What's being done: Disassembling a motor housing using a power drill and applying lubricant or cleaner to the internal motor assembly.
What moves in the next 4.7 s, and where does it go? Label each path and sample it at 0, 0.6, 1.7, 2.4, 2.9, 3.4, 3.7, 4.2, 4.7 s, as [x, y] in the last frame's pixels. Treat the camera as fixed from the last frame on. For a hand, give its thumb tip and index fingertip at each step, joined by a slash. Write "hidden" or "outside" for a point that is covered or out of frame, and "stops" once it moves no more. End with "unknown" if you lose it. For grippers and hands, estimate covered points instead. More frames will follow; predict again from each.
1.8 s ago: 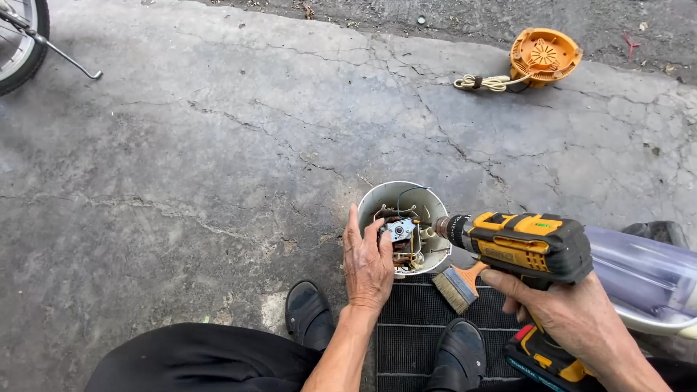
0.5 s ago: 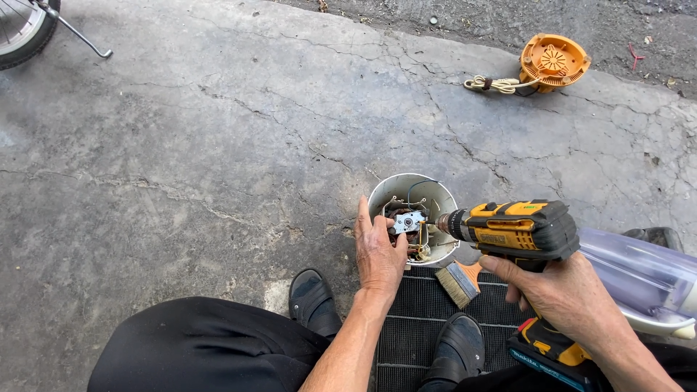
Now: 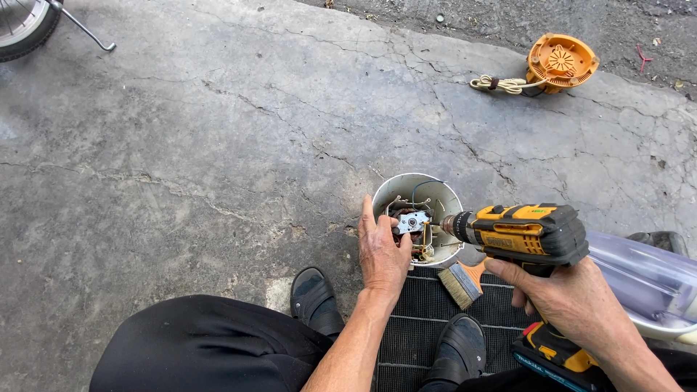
yellow and black cordless drill: [528, 240] [511, 227] [498, 202] [500, 198] [487, 208] [488, 216] [505, 210] [475, 209] [478, 210]
left hand: [405, 236]/[396, 228] [405, 236]/[397, 229] [405, 235]/[400, 230] [406, 236]/[400, 231] [423, 237]/[417, 224] [419, 235]/[417, 231] [395, 214]/[396, 214] [394, 233]/[390, 232] [391, 240]/[385, 243]
right hand: [493, 271]/[499, 261] [496, 265]/[497, 238] [489, 241]/[485, 232] [487, 240]/[484, 230] [472, 244]/[483, 246] [478, 248]/[489, 243] [492, 253]/[488, 238] [467, 250]/[466, 235] [470, 254]/[465, 241]

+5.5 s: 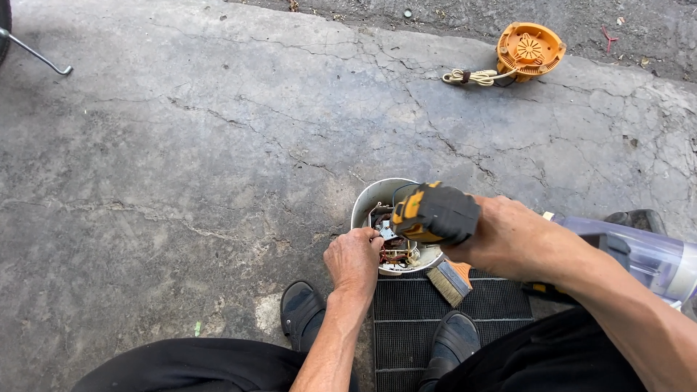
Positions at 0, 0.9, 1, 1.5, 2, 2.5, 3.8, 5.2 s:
yellow and black cordless drill: [440, 216] [435, 206] [438, 204] [437, 200] [455, 196] [542, 180] [517, 181] [517, 215]
small diamond-shaped metal bracket: [387, 231] [387, 231] [387, 231] [387, 231] [387, 231] [387, 231] [330, 197] [329, 230]
left hand: [375, 241]/[377, 238] [376, 236]/[377, 237] [379, 234]/[378, 227] [379, 224]/[384, 225] [385, 226]/[385, 225] [369, 216]/[368, 206] [336, 198]/[328, 204] [306, 227]/[316, 220]
right hand: [452, 256]/[456, 235] [446, 248]/[444, 222] [447, 247]/[444, 218] [432, 236]/[446, 224] [442, 236]/[461, 230] [519, 226]/[520, 208] [505, 215]/[515, 217] [499, 223]/[506, 231]

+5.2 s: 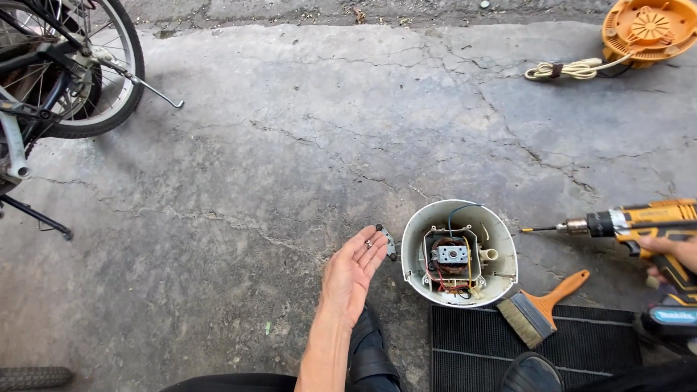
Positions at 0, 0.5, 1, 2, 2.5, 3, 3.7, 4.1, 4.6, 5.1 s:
yellow and black cordless drill: [656, 223] [603, 217] stops
left hand: [358, 238]/[372, 229] [376, 229]/[382, 217] [374, 228]/[374, 228] [413, 227]/[416, 220] [443, 269]/[444, 234] [450, 268]/[449, 233] [449, 270]/[446, 237] [450, 271]/[444, 238] [447, 266]/[444, 235] [452, 265]/[454, 249]
right hand: [624, 232]/[635, 243] [631, 250]/[638, 246] outside [671, 348]/[687, 308] [624, 325]/[629, 288] [625, 327]/[626, 289] [622, 338]/[625, 283] [634, 338]/[632, 281] [641, 335]/[636, 287] [629, 312]/[627, 272]

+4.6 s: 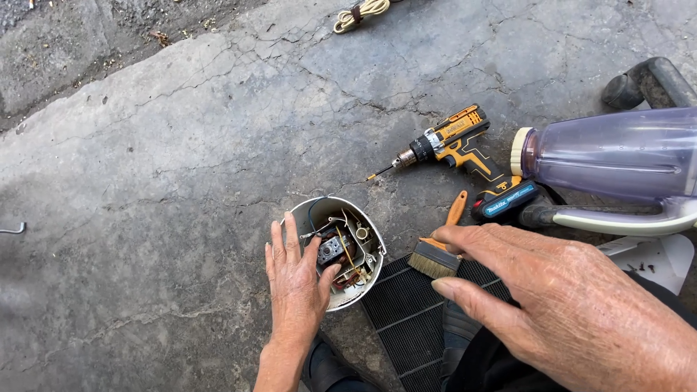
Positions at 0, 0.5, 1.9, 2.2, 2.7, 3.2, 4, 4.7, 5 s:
white blender motor housing: [331, 253] [331, 253] [331, 253] [342, 254] [313, 240] [264, 189] [295, 174] [159, 161] [241, 185]
left hand: [336, 269]/[319, 241] [338, 268]/[330, 253] [324, 262]/[315, 240] [287, 289]/[284, 273] [300, 275]/[329, 256] [190, 208]/[221, 199] [273, 183]/[276, 184] [130, 187]/[141, 186] [204, 204]/[218, 203]
right hand: [457, 296]/[446, 245] [441, 279]/[438, 231] [452, 278]/[450, 235] [343, 328]/[347, 308] [288, 243]/[292, 243] [314, 184]/[339, 156] [377, 192]/[385, 144] [422, 174]/[434, 134] [505, 232]/[499, 183]

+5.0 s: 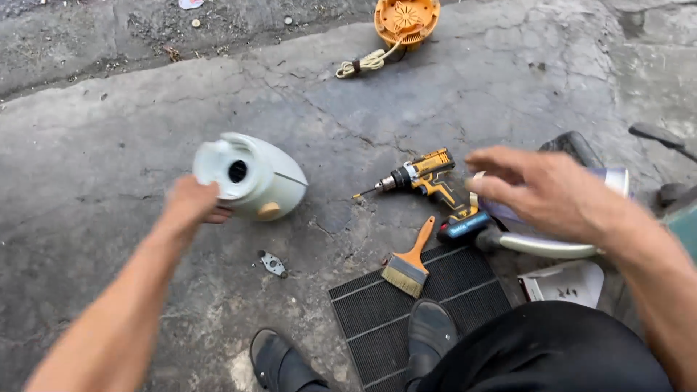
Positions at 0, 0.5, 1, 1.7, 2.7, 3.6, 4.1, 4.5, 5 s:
white blender motor housing: [253, 177] [301, 207] [301, 207] [301, 207] [289, 205] [293, 205] [322, 203] [304, 194] [296, 197]
left hand: [216, 190]/[225, 194] [229, 192]/[220, 184] outside/[3, 315] [54, 271]/[74, 243] [264, 189]/[256, 199] [172, 214]/[170, 205] [113, 309]/[106, 294] [127, 294]/[128, 289] [248, 268]/[238, 251]
right hand: [474, 196]/[467, 172] [443, 290]/[440, 276] [424, 245]/[421, 221] [436, 253]/[437, 243] [300, 167]/[306, 179] [316, 184]/[323, 180] [346, 177]/[349, 166] [327, 171]/[332, 164] [321, 175]/[325, 165]

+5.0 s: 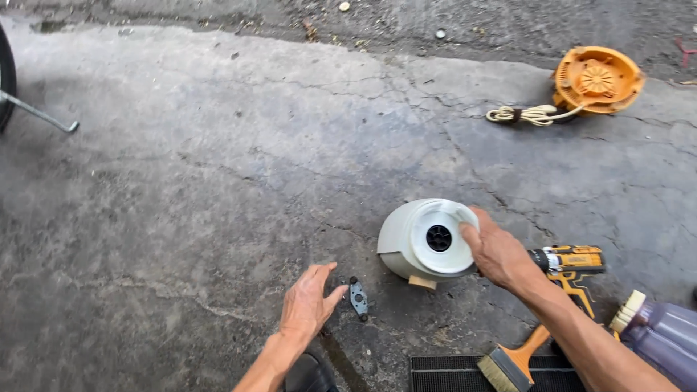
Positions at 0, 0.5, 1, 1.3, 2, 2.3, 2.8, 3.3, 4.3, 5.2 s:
white blender motor housing: [429, 241] [422, 244] [424, 243] [426, 244] [426, 247] [440, 268] [457, 332] [477, 322] [467, 355] [464, 327]
left hand: [342, 290]/[335, 267] [401, 229]/[397, 219] [413, 248]/[412, 234] [411, 247]/[410, 236] [374, 219]/[366, 221] [384, 249]/[392, 259] [432, 314]/[398, 285] [460, 387]/[409, 285] outside/[419, 325] [398, 348]/[411, 332]
right hand: [467, 226]/[463, 210] [444, 229]/[447, 215] [439, 230]/[443, 216] [438, 230]/[442, 216] [443, 238]/[444, 217] [461, 281]/[462, 243] [520, 288]/[470, 285] [517, 293]/[484, 285] [517, 307]/[502, 298] [533, 306]/[497, 307]

